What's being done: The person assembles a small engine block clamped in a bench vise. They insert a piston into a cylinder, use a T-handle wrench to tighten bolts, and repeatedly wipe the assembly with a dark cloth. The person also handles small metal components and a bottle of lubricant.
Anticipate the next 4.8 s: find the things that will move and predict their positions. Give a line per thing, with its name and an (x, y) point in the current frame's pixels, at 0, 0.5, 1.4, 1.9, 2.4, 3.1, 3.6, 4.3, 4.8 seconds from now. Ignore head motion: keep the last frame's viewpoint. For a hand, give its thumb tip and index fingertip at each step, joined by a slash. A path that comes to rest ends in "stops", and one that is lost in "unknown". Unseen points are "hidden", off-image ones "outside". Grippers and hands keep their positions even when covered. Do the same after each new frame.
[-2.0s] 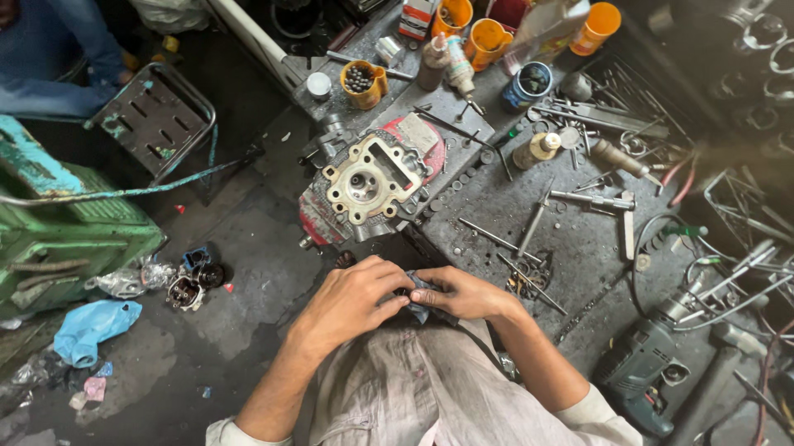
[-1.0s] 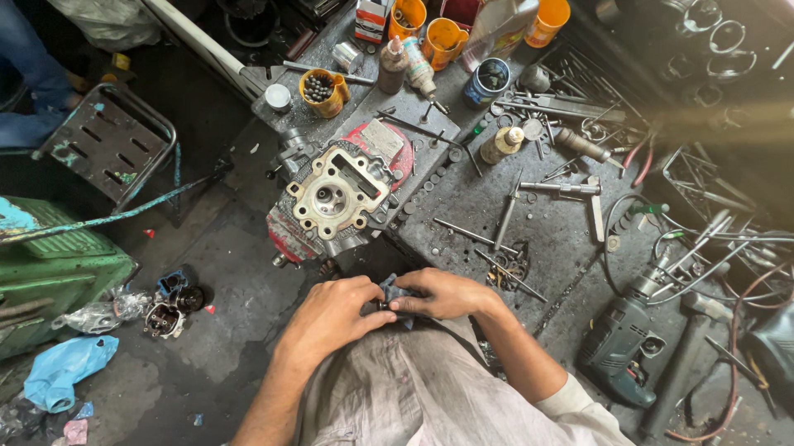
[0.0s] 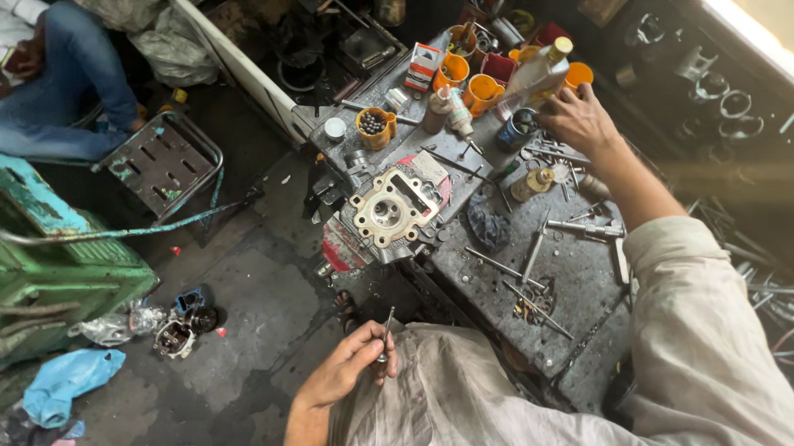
steel engine valve: (387, 332) (388, 331) (425, 290) (458, 265) (464, 262) (473, 267) (478, 270) (482, 268) (460, 269)
left hand: (380, 343)/(389, 348) (382, 343)/(395, 329) (425, 282)/(424, 282) (456, 276)/(449, 282) (463, 269)/(445, 273) (478, 276)/(452, 266) (484, 278)/(455, 270) (474, 265)/(462, 261) (449, 273)/(443, 271)
right hand: (550, 125)/(529, 119) (539, 134)/(529, 115) (533, 267)/(465, 220) (485, 315)/(474, 249) (468, 317)/(484, 249) (503, 289)/(493, 246) (521, 321)/(495, 257) (490, 286)/(511, 237) (473, 318)/(476, 225)

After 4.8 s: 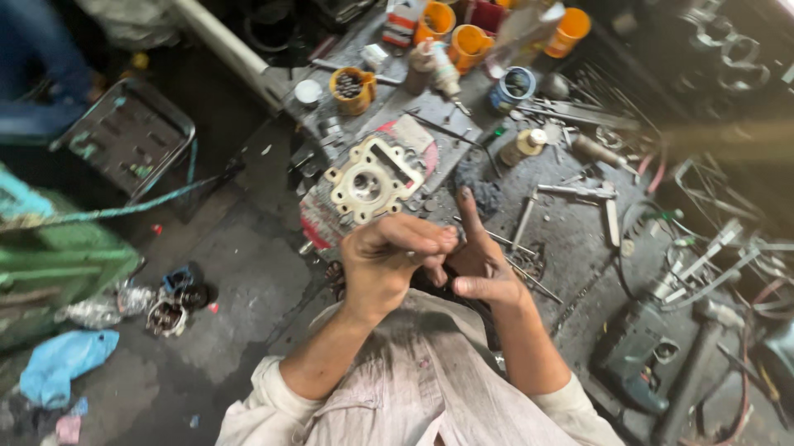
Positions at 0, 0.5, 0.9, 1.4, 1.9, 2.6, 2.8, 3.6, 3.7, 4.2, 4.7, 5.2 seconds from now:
steel engine valve: (447, 243) (424, 241) (409, 223) (377, 273) (360, 271) (422, 237) (412, 235) (398, 176) (381, 175) (371, 184) (371, 189) (372, 195)
left hand: (435, 248)/(428, 247) (424, 239)/(415, 243) (405, 234)/(393, 237) (378, 276)/(360, 273) (364, 274)/(344, 272) (416, 239)/(404, 247) (410, 240)/(393, 249) (375, 293)/(373, 299) (368, 283)/(363, 285) (344, 281)/(324, 268) (367, 279)/(351, 261) (378, 259)/(353, 234)
right hand: (462, 291)/(464, 193) (437, 294)/(449, 214) (441, 265)/(450, 216) (501, 92)/(512, 78) (508, 128)/(501, 90) (493, 274)/(447, 231) (436, 264)/(421, 237) (397, 187)/(414, 161) (389, 170)/(397, 141) (380, 184)/(372, 165) (398, 197)/(366, 184) (433, 229)/(434, 211)

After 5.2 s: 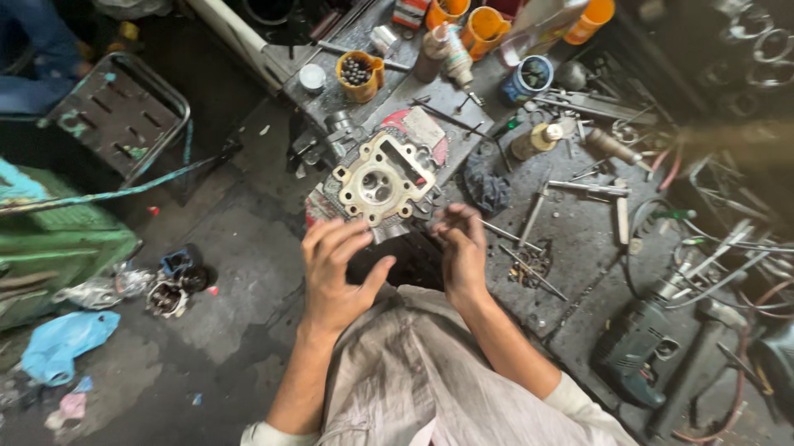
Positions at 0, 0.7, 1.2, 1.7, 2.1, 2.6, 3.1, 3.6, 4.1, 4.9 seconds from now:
left hand: (387, 259)/(362, 235) (385, 242)/(377, 198) (393, 243)/(372, 200) (388, 243)/(378, 198) (388, 247)/(385, 194) (400, 233)/(385, 175) (406, 218)/(388, 161) (413, 219)/(391, 158) (406, 213)/(383, 166) (378, 251)/(378, 180)
right hand: (442, 225)/(443, 206) (425, 223)/(415, 219) (425, 227)/(414, 214) (420, 225)/(409, 213) (417, 214)/(403, 207) (404, 212)/(390, 214) (411, 207)/(400, 202) (408, 208)/(402, 209) (401, 206)/(400, 207) (614, 102)/(615, 81)

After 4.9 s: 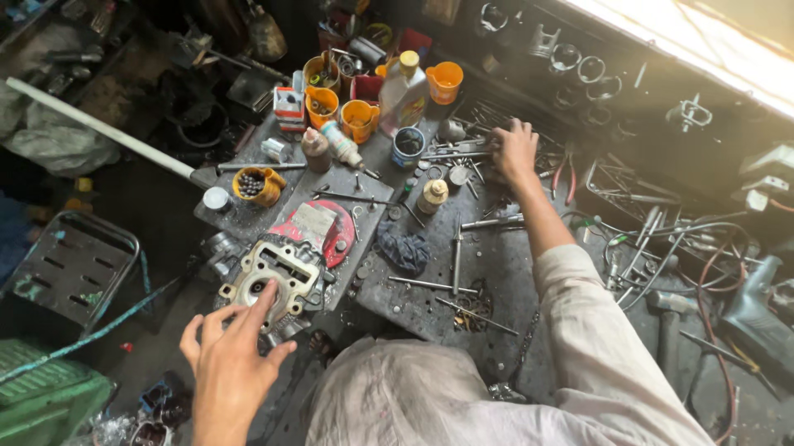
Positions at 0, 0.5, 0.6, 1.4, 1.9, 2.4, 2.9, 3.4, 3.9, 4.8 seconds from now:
short black rubber tube: hidden (376, 272) (344, 298) (339, 299) (346, 311) (340, 317) hidden hidden hidden hidden
left hand: (293, 349)/(272, 284) (297, 347)/(274, 288) (296, 345)/(274, 287) (297, 346)/(279, 288) (296, 347)/(280, 290) (296, 346)/(281, 284) (298, 347)/(267, 282) (299, 349)/(264, 277) (310, 393)/(315, 365) (337, 302)/(352, 286)
right hand: (493, 142)/(485, 127) (376, 278)/(363, 271) (339, 303)/(333, 299) (334, 307)/(329, 312) (329, 307)/(325, 318) (326, 309)/(309, 298) (331, 312)/(324, 320) (332, 314)/(319, 312) (347, 313)/(345, 312) (337, 276)/(372, 245)

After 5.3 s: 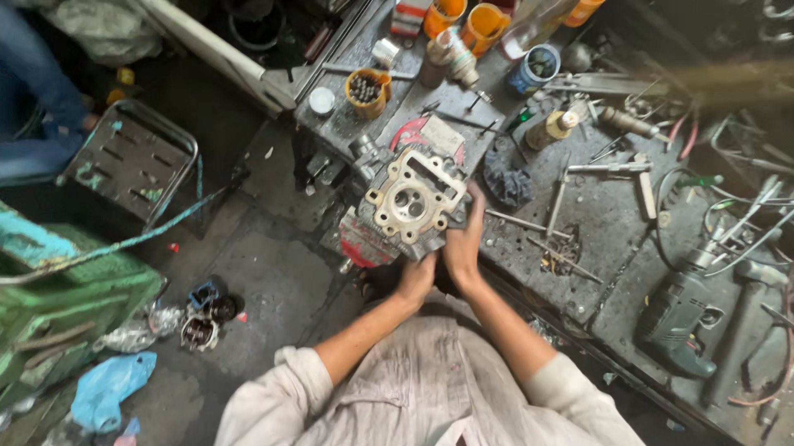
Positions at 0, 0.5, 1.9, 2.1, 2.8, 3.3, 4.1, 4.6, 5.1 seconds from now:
short black rubber tube: hidden (444, 236) hidden (447, 291) (485, 262) (440, 230) hidden hidden hidden
left hand: (437, 240)/(440, 228) (428, 236)/(425, 225) (468, 284)/(466, 278) (454, 303)/(449, 294) (460, 294)/(461, 283) (430, 250)/(401, 193) (429, 251)/(402, 194) (429, 254)/(408, 203) (424, 260)/(409, 206)
right hand: (451, 209)/(467, 184) (431, 231)/(430, 218) (435, 237)/(438, 241) (448, 284)/(453, 286) (510, 234)/(501, 238) (425, 228)/(419, 225) (417, 236)/(402, 224) (417, 232)/(408, 228) (417, 227)/(410, 223)

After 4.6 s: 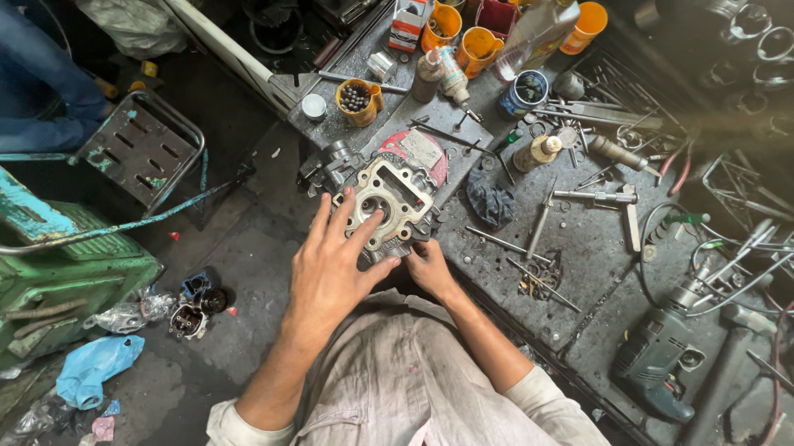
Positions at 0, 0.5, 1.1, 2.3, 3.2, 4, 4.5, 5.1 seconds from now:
short black rubber tube: hidden hidden hidden hidden hidden (429, 247) (422, 270) (413, 293)
left hand: (396, 265)/(378, 212) (392, 270)/(381, 215) (393, 268)/(383, 217) (394, 266)/(366, 193) (396, 270)/(363, 186) (399, 294)/(404, 282) (404, 250)/(405, 242) (406, 289)/(406, 279)
right hand: (399, 244)/(390, 238) (400, 239)/(394, 234) (402, 237)/(388, 230) (412, 242)/(402, 228) (409, 248)/(399, 229) (416, 245)/(410, 236) (417, 246)/(409, 241) (421, 294)/(432, 288)

